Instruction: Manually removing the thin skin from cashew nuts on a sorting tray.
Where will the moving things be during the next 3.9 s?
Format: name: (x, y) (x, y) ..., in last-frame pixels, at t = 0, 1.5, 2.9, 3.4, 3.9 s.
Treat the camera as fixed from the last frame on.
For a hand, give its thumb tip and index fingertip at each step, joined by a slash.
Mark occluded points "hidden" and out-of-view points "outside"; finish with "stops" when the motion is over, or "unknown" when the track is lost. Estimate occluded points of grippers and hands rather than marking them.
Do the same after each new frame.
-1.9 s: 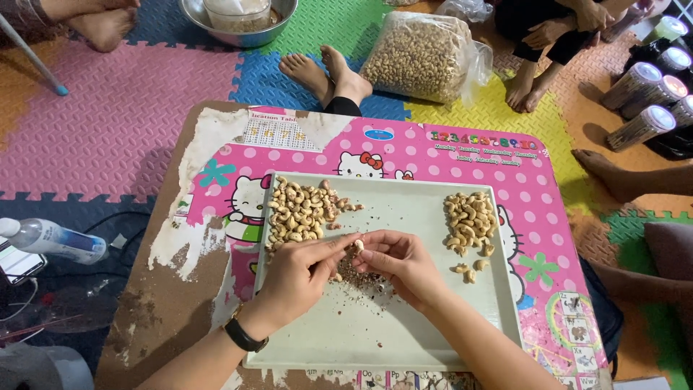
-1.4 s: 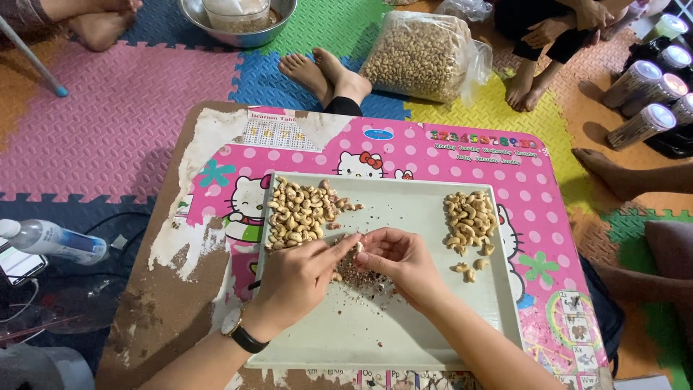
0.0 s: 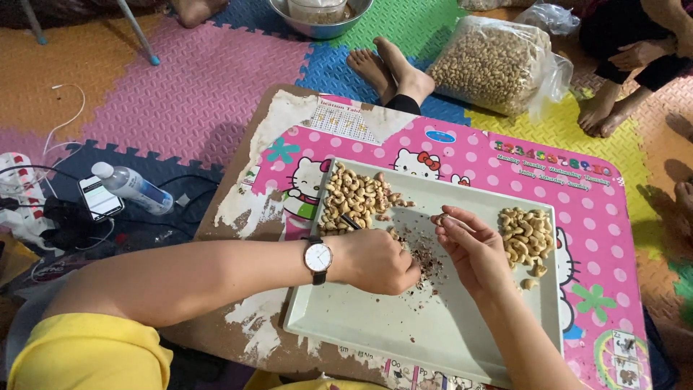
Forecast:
cashew nut: (440, 220) (409, 233) (408, 239) (409, 235) (408, 241)
small black-handled knife: (366, 234) (359, 249) (361, 253) (357, 247) (359, 252)
left hand: (407, 266)/(406, 267) (383, 250)/(415, 226) (381, 251)/(414, 232) stops
right hand: (449, 224)/(448, 208) (417, 239)/(413, 238) (416, 242)/(414, 237) stops

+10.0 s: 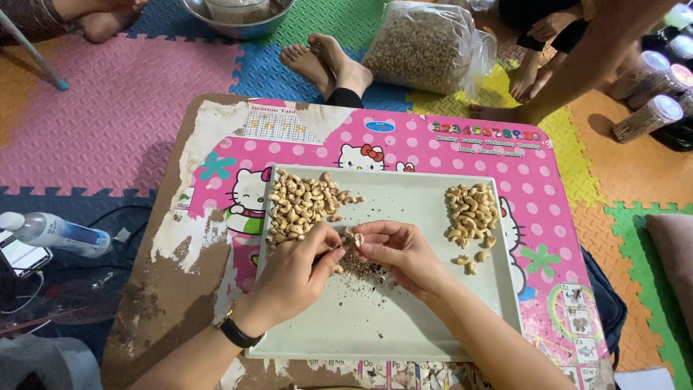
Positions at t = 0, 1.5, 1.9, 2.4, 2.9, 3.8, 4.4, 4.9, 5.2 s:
left hand: (339, 254)/(336, 246) (333, 257)/(359, 233) (337, 256)/(356, 231) (328, 255)/(354, 230) (337, 258)/(358, 232) (329, 256)/(356, 229) (335, 258)/(358, 232) stops

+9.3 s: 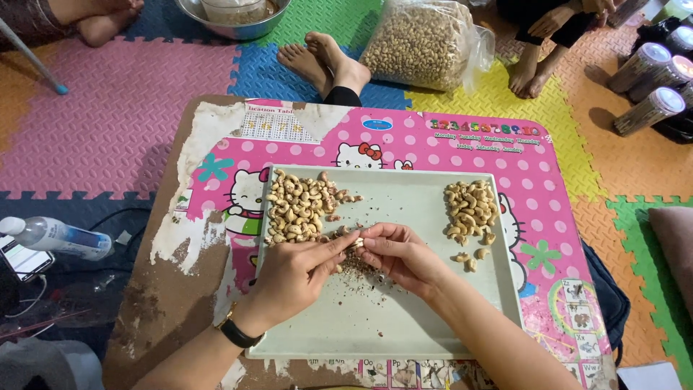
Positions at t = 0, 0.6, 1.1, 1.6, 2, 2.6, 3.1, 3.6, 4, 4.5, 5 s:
small black-handled knife: (307, 264) (308, 265) (308, 263) (306, 258) (321, 258) (306, 263) (307, 271) hidden hidden hidden (311, 273)
left hand: (333, 261)/(358, 230) (334, 258)/(357, 237) (333, 258)/(354, 239) (332, 243)/(348, 236) (339, 253)/(347, 226) (329, 256)/(355, 228) (333, 262)/(354, 232) stops
right hand: (371, 243)/(364, 236) (369, 245)/(365, 236) (365, 248)/(362, 238) (365, 248)/(363, 238) (365, 249)/(361, 235) (362, 254)/(361, 244) (369, 244)/(361, 230) stops

